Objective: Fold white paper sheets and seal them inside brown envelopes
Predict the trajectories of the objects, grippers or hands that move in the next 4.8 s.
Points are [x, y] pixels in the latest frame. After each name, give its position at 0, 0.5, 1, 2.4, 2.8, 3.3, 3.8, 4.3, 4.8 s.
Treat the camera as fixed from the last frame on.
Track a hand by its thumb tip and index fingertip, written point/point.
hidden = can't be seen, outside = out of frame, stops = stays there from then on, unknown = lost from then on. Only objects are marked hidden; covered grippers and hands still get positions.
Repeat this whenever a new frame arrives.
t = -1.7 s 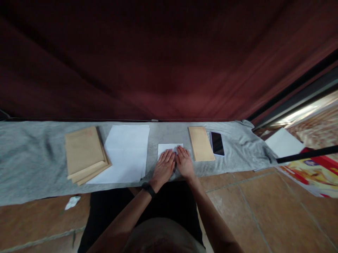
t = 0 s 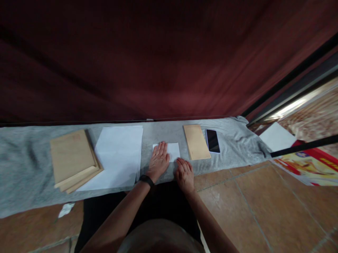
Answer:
left hand: [167, 155]/[166, 145] [170, 168]/[172, 157] [174, 168]/[175, 156] [161, 171]/[161, 158] [161, 172]/[161, 158] [168, 170]/[170, 159] [175, 157]/[177, 148] [166, 164]/[165, 153] [164, 165]/[166, 156]
right hand: [178, 170]/[176, 161] [179, 171]/[176, 161] [178, 170]/[176, 161] [170, 153]/[172, 143] [172, 153]/[174, 143] [174, 172]/[172, 163] [174, 172]/[172, 162] [175, 172]/[175, 161] [178, 163]/[178, 154]

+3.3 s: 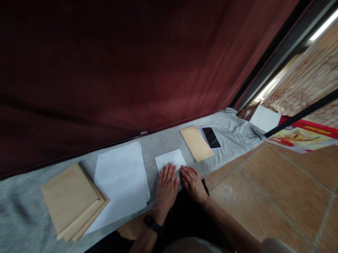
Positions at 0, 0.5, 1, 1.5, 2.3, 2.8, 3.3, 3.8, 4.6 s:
folded white paper sheet: [170, 162] [170, 162] [170, 161] [170, 162] [170, 161] [171, 160] [169, 154] [169, 167] [170, 169]
left hand: [177, 180]/[176, 167] [181, 164]/[180, 154] [173, 174]/[170, 163] [172, 175]/[172, 166] [173, 174]/[174, 164] [177, 172]/[173, 163] [167, 164]/[170, 166] [171, 176]/[168, 174] [175, 186]/[171, 173]
right hand: [184, 180]/[179, 171] [184, 179]/[179, 170] [184, 179]/[182, 168] [185, 170]/[183, 160] [185, 166]/[184, 158] [187, 161]/[185, 158] [178, 165]/[176, 159] [182, 170]/[180, 166] [185, 168]/[183, 162]

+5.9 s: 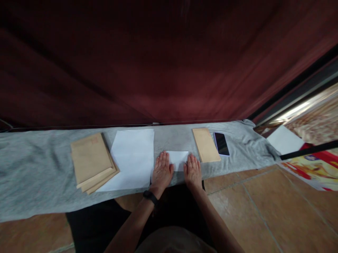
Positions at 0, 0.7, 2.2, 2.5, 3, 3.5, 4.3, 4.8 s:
left hand: [172, 166]/[168, 154] [170, 166]/[168, 154] [173, 182]/[174, 168] [172, 183]/[171, 169] [169, 179]/[170, 167] [171, 164]/[170, 154] [170, 167]/[169, 155] [175, 181]/[178, 168]
right hand: [185, 166]/[187, 156] [179, 163]/[180, 153] [178, 177]/[179, 165] [186, 177]/[186, 166] [176, 168]/[175, 158] [178, 163]/[179, 154] [182, 164]/[187, 154] [176, 171]/[176, 160]

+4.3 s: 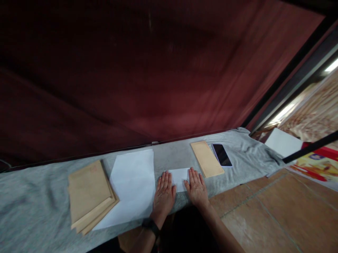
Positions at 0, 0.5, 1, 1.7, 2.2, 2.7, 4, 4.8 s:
left hand: [173, 187]/[171, 174] [180, 203]/[182, 187] [178, 204]/[174, 187] [178, 186]/[171, 173] [176, 186]/[174, 173] [179, 186]/[175, 173] [186, 201]/[187, 187] [178, 185]/[176, 172]
right hand: [186, 182]/[189, 170] [180, 192]/[179, 179] [188, 197]/[189, 182] [189, 194]/[189, 181] [177, 184]/[177, 173] [186, 183]/[189, 171] [189, 195]/[189, 182] [190, 195]/[190, 181]

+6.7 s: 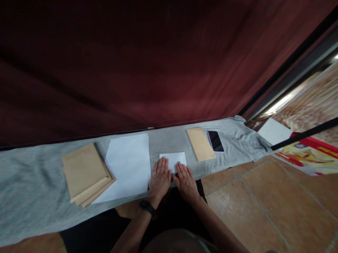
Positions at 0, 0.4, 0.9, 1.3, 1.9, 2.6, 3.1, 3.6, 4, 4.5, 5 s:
left hand: [168, 172]/[167, 161] [173, 174]/[172, 163] [176, 167]/[174, 156] [170, 170]/[166, 158] [171, 171]/[166, 159] [163, 168]/[157, 157] [163, 169]/[158, 159] [163, 171]/[159, 162] [162, 174]/[161, 164] [135, 179]/[137, 170] [89, 199]/[93, 190]
right hand: [175, 178]/[176, 166] [182, 178]/[183, 166] [182, 178]/[183, 166] [182, 178]/[183, 166] [184, 161]/[186, 155] [182, 158]/[183, 160] [183, 158]/[182, 159] [181, 160]/[180, 152] [168, 172]/[167, 161] [166, 176]/[167, 163] [168, 177]/[166, 164]

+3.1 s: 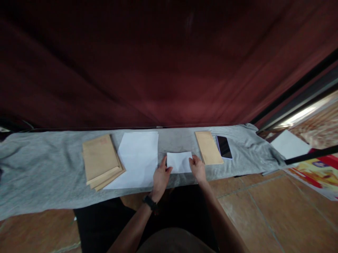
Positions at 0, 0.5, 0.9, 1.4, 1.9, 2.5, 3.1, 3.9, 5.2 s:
brown envelope: [100, 157] [100, 157] [100, 157] [100, 157] [100, 158] [98, 158] [128, 166] [138, 164] [157, 176]
left hand: [169, 167]/[166, 157] [170, 169]/[166, 159] [168, 171]/[168, 161] [144, 172]/[146, 164] [102, 184]/[105, 176] [102, 178]/[105, 174] [146, 180]/[151, 175] [155, 187]/[155, 172] [157, 190]/[161, 164]
right hand: [190, 159]/[189, 159] [188, 161]/[188, 153] [174, 170]/[174, 159] [172, 174]/[174, 161] [173, 175]/[173, 162] [173, 175]/[173, 162] [170, 170]/[170, 162] [157, 169]/[155, 165] [175, 172]/[172, 170]

